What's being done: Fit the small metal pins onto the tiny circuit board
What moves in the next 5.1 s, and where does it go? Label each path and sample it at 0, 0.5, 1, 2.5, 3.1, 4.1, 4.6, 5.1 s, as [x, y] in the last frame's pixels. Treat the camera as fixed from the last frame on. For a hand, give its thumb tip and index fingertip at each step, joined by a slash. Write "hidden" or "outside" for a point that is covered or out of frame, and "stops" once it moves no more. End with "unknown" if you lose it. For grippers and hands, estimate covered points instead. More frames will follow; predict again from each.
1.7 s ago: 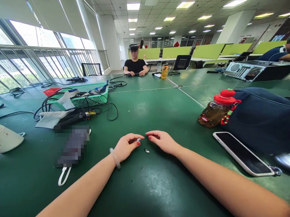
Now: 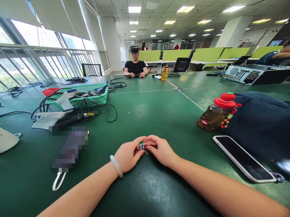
tiny blue circuit board: [142, 146] [142, 148] [138, 145] [137, 142] [140, 144] [140, 146] stops
small metal pin header: [147, 153] [147, 153] [147, 153] [148, 150] [146, 142] hidden hidden hidden
left hand: [143, 151]/[147, 137] [143, 153]/[148, 136] [140, 148]/[145, 137] [139, 144]/[141, 141] [142, 146]/[143, 141] [144, 150]/[143, 144] [145, 151]/[143, 144] [146, 152]/[143, 145]
right hand: [146, 146]/[144, 142] [145, 149]/[143, 144] [157, 162]/[153, 150] [148, 146]/[149, 148] [148, 142]/[146, 143] [146, 146]/[142, 147] [147, 147]/[143, 147] [146, 149]/[144, 147]

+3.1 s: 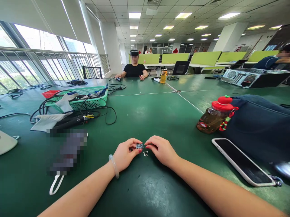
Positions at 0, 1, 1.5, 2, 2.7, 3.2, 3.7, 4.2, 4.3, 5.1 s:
left hand: [141, 149]/[142, 144] [143, 153]/[142, 146] [144, 153]/[142, 147] [145, 155]/[143, 148] [144, 156]/[143, 149] [145, 150]/[147, 142] [144, 150]/[145, 142] [144, 149]/[145, 144] stops
right hand: [147, 145]/[145, 146] [145, 149]/[141, 149] [146, 150]/[143, 149] [145, 152]/[144, 150] [146, 155]/[145, 153] [143, 151]/[144, 144] [143, 151]/[145, 148] [144, 150]/[143, 146] [144, 150]/[143, 146] [145, 155]/[146, 155]

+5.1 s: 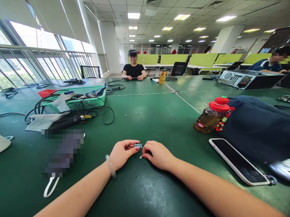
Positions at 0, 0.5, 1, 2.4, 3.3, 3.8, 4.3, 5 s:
right hand: [143, 155]/[144, 155] [144, 152]/[145, 154] [144, 149]/[145, 151] [146, 146]/[142, 148] [143, 152]/[143, 148] [144, 152]/[145, 154] [145, 151]/[146, 152] [147, 150]/[147, 151]

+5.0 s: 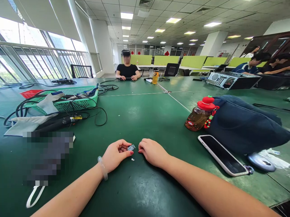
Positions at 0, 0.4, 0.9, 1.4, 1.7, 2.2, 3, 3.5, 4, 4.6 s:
tiny blue circuit board: [131, 148] [132, 151] [130, 154] [130, 148] [130, 149] [131, 152] [132, 149] [132, 150] stops
small metal pin header: [133, 159] [133, 159] hidden hidden hidden hidden [140, 150] [140, 151] [140, 148] hidden
left hand: [134, 153]/[132, 148] [135, 156]/[132, 151] [136, 159]/[132, 154] [133, 151]/[131, 146] [133, 153]/[131, 147] [135, 157]/[134, 151] [134, 154]/[132, 148] [134, 154]/[133, 148] [134, 155]/[133, 149] [135, 156]/[133, 151]
right hand: [140, 150]/[141, 152] [141, 145]/[140, 149] [134, 152]/[133, 155] [134, 160]/[135, 160] [136, 153]/[136, 155] [136, 151]/[134, 153] [143, 147]/[141, 150] [143, 150]/[141, 151] [143, 146]/[144, 148] [136, 149]/[135, 151]

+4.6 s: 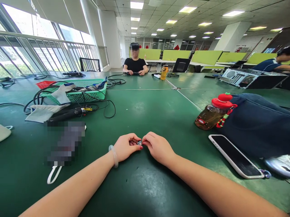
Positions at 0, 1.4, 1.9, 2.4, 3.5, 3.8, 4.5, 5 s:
tiny blue circuit board: [140, 143] [138, 142] [136, 138] hidden [102, 125] [104, 125] [138, 143] [136, 143]
left hand: [143, 147]/[141, 143] [144, 144]/[146, 141] [136, 138]/[140, 134] [102, 128]/[104, 126] [105, 127]/[103, 123] [108, 125]/[106, 125] [140, 145]/[142, 148] [140, 146]/[139, 146]
right hand: [144, 141]/[143, 143] [139, 148]/[142, 145] [141, 143]/[144, 141] [147, 138]/[147, 139] [149, 138]/[144, 133] [149, 140]/[144, 139] [144, 147]/[143, 141] [142, 157]/[140, 139]

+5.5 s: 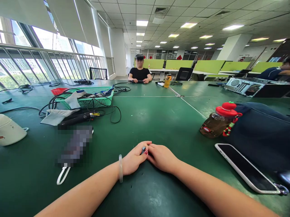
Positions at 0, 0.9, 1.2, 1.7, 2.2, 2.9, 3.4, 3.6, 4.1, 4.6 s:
tiny blue circuit board: [143, 149] [143, 146] [143, 145] [142, 143] [145, 143] [145, 144] [146, 146] [147, 148] [147, 148] [146, 145]
left hand: [150, 149]/[153, 147] [146, 142]/[149, 148] [147, 144]/[151, 144] [144, 144]/[146, 140] [146, 146]/[148, 140] [146, 148]/[149, 141] [146, 150]/[150, 145] [146, 150]/[150, 146] [145, 150]/[150, 146] [145, 150]/[150, 142]
right hand: [145, 155]/[145, 153] [146, 157]/[145, 156] [147, 155]/[148, 156] [149, 154]/[143, 153] [150, 147]/[146, 147] [151, 147]/[148, 146] stops

